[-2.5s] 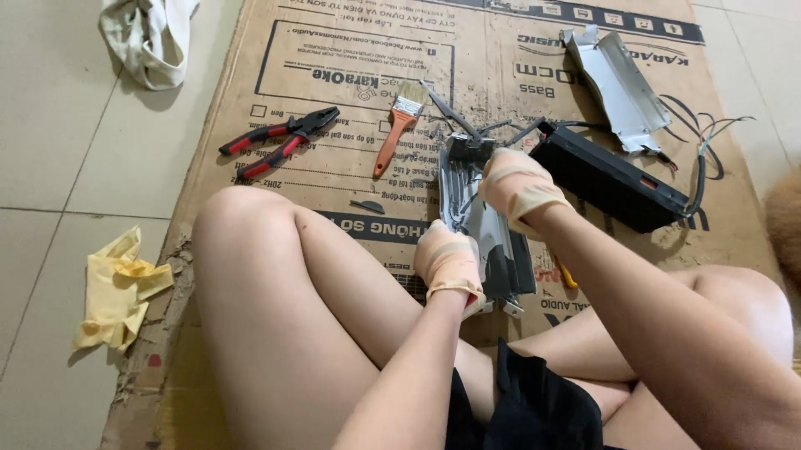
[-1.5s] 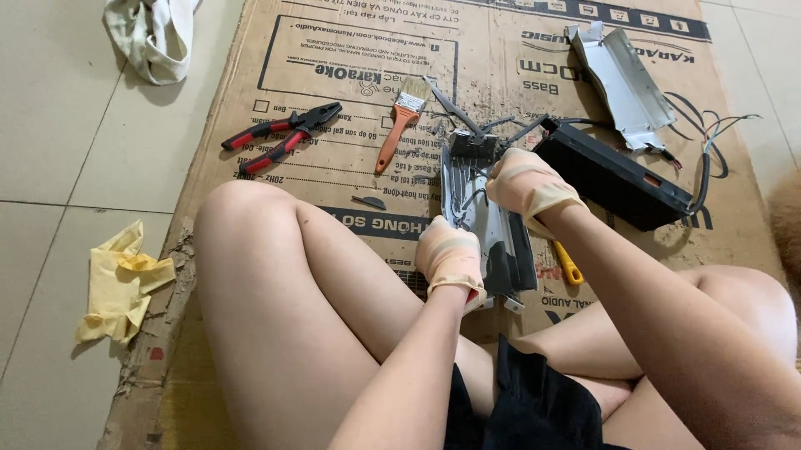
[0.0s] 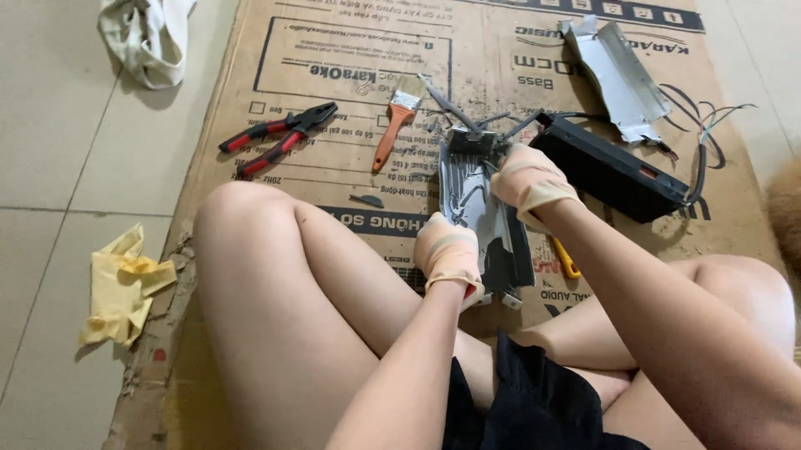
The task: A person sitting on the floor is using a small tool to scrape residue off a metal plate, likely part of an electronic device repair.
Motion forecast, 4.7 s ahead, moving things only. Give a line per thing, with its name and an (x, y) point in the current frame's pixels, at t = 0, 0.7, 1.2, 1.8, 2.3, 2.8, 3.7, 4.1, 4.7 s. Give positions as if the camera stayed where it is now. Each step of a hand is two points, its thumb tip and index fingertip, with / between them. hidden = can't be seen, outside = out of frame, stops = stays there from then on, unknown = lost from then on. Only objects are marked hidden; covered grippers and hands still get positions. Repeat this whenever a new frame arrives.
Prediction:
metal casing with dark residue: (481, 215) (478, 209) (477, 205) (466, 117) (480, 109) (448, 140) (460, 193) stops
yellow-handled knife: (562, 254) (562, 254) (562, 254) (562, 254) (562, 254) (562, 254) (550, 206) (545, 189) (499, 207)
screwdriver with amber handle: (493, 175) (506, 206) (526, 230) (589, 215) (570, 227) (590, 208) (602, 230) stops
left hand: (446, 230)/(441, 232) (448, 229)/(444, 232) (450, 223)/(446, 227) (485, 136)/(495, 148) (473, 133)/(504, 137) (437, 163)/(429, 165) (442, 206)/(422, 214) (429, 203)/(408, 224) (429, 209)/(413, 221)
right hand: (501, 181)/(508, 183) (510, 215)/(509, 211) (523, 241)/(530, 237) (586, 227)/(578, 226) (563, 237)/(561, 235) (588, 217)/(601, 213) (491, 132)/(493, 127) (548, 222)/(564, 224) (510, 218)/(502, 210)

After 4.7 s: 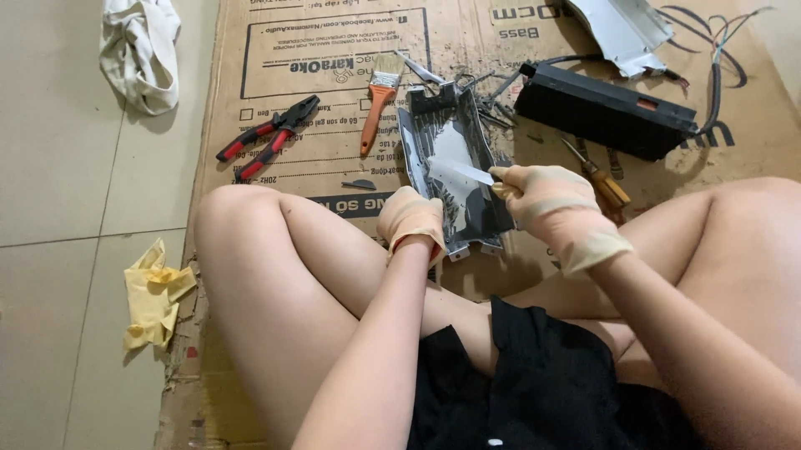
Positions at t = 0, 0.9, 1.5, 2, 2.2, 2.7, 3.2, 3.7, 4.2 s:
metal casing with dark residue: (453, 169) (455, 180) (462, 193) stops
yellow-handled knife: (482, 179) (482, 120) (488, 183) (498, 155) (488, 187) (492, 173) (498, 159) (496, 151) (490, 188)
left hand: (426, 193)/(414, 208) (414, 212)/(415, 213) (416, 221)/(416, 218) (415, 221)/(413, 217) (415, 222)/(413, 216) (414, 219)/(416, 216) (417, 218)/(416, 217) (420, 205)/(420, 218) (420, 205)/(419, 217)
right hand: (503, 189)/(497, 182) (498, 129)/(495, 128) (511, 201)/(506, 194) (516, 172)/(508, 167) (514, 200)/(508, 192) (509, 188)/(504, 181) (512, 172)/(507, 162) (517, 166)/(510, 157) (510, 202)/(505, 190)

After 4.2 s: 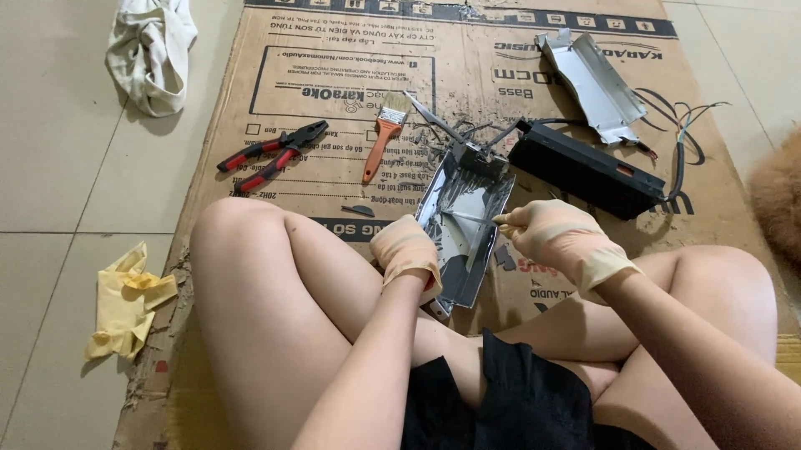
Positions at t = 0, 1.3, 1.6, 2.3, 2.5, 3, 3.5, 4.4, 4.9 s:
yellow-handled knife: (488, 221) (493, 210) (501, 194) (496, 217) (496, 217) (509, 194) (505, 195) (501, 194) (527, 190)
right hand: (507, 237)/(501, 225) (504, 224)/(501, 216) (519, 212)/(512, 202) (517, 224)/(523, 231) (514, 222)/(520, 232) (525, 199)/(538, 209) (517, 203)/(528, 212) (512, 202)/(530, 211) (534, 196)/(544, 208)

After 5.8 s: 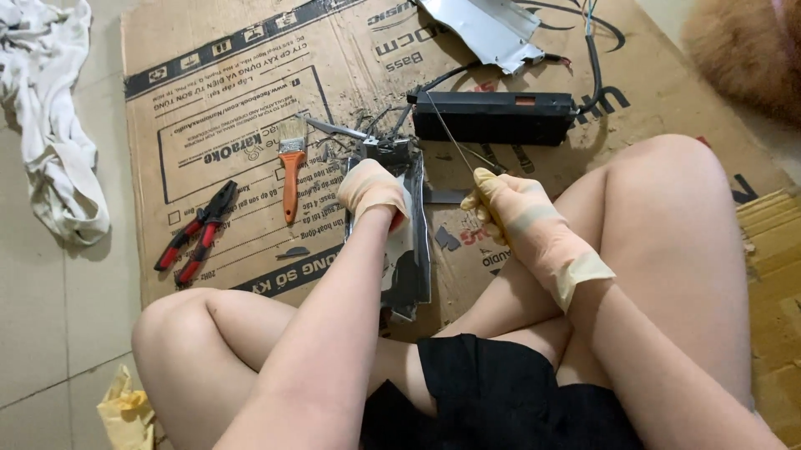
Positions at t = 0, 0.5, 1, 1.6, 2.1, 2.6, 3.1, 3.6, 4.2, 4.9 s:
metal casing with dark residue: (400, 235) (400, 235) (400, 235) (400, 235) (400, 235) (400, 235) (386, 227) (361, 174) (366, 138) (351, 200)
yellow-handled knife: (472, 169) (468, 171) (464, 173) (464, 170) (460, 176) (457, 175) (454, 181) (468, 169) (471, 167) (408, 182)
left hand: (381, 182)/(374, 181) (373, 213)/(364, 209) (374, 204)/(365, 199) (380, 215)/(370, 216) (380, 203)/(374, 201) (345, 201)/(344, 210) (343, 215)/(333, 236) (296, 236)/(315, 196) (369, 143)/(392, 145) (333, 208)/(339, 218)
right hand: (482, 173)/(475, 204) (478, 172)/(469, 203) (474, 174)/(466, 204) (472, 176)/(464, 206) (472, 177)/(463, 207) (468, 176)/(461, 206) (459, 201)/(461, 208) (476, 184)/(476, 206) (476, 183)/(476, 196) (424, 187)/(430, 190)

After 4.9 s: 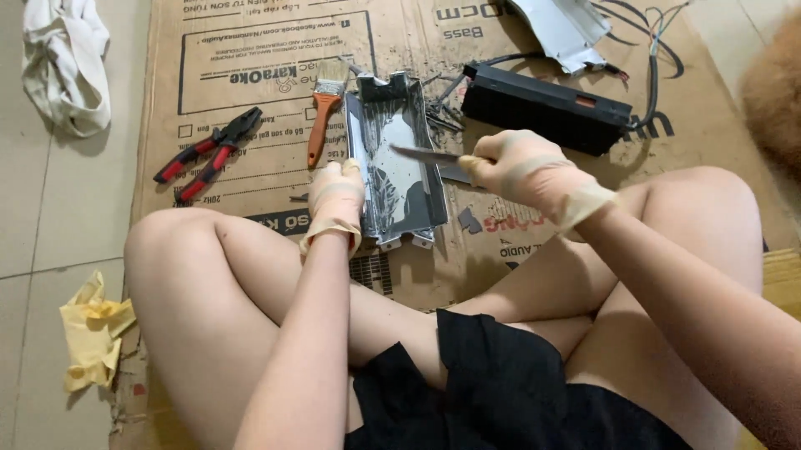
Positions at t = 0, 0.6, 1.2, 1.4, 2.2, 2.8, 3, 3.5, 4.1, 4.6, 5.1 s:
metal casing with dark residue: (394, 160) (397, 159) (438, 124) (461, 121) (448, 124) (398, 135) (378, 131) (332, 124) (428, 203) (421, 200) (410, 193)
yellow-handled knife: (444, 159) (452, 167) (458, 119) (479, 102) (497, 115) (510, 131) (505, 139) (503, 176) stops
screwdriver with amber handle: (550, 168) (550, 168) hidden hidden hidden hidden hidden (552, 160) (623, 128) (488, 208) (421, 220)
left hand: (362, 168)/(362, 181) (390, 196)/(360, 201) (420, 157)/(404, 167) (440, 157)/(426, 171) (441, 176)/(433, 171) (369, 174)/(363, 165) (359, 172)/(350, 169) (337, 166)/(315, 169) (369, 185)/(377, 176) (391, 148)/(393, 124) (339, 175)/(328, 194)
right hand: (469, 164)/(471, 169) (449, 193)/(473, 196) (482, 147)/(489, 143) (503, 142)/(507, 135) (499, 153)/(503, 152) (517, 150)/(530, 141) (523, 148)/(535, 131) (561, 179)/(575, 162) (621, 165)/(625, 148) (491, 228)/(495, 221) (429, 234)/(426, 217)

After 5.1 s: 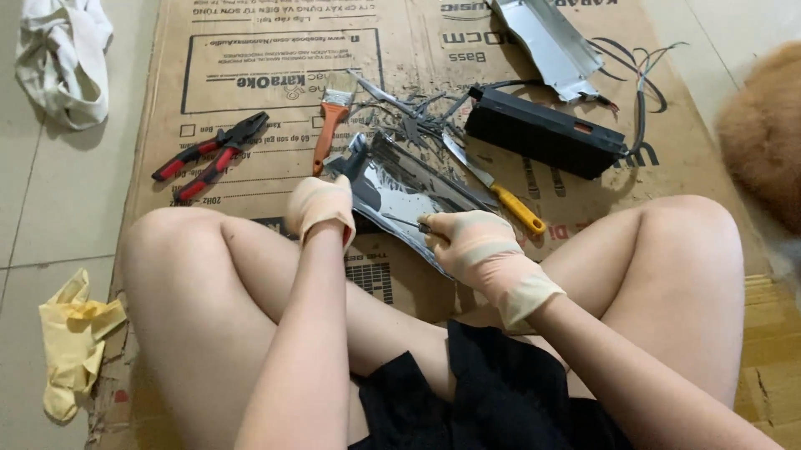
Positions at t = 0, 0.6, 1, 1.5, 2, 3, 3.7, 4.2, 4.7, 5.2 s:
screwdriver with amber handle: (419, 226) (400, 226) (400, 224) (398, 224) (383, 210) (365, 190) (401, 166) (388, 193) (392, 205) (393, 204)
left hand: (336, 177)/(322, 196) (344, 188)/(332, 200) (343, 189)/(333, 201) (335, 195)/(332, 203) (334, 195)/(331, 205) (335, 186)/(334, 206) (326, 179)/(327, 201) (308, 177)/(317, 202) (322, 182)/(323, 197) (334, 157)/(332, 164)
right hand: (427, 240)/(423, 224) (419, 233)/(412, 234) (420, 234)/(411, 223) (424, 236)/(411, 226) (410, 220)/(390, 209) (371, 196)/(367, 201) (400, 168)/(404, 181) (391, 197)/(405, 204) (399, 216)/(405, 209) (396, 213)/(403, 209)

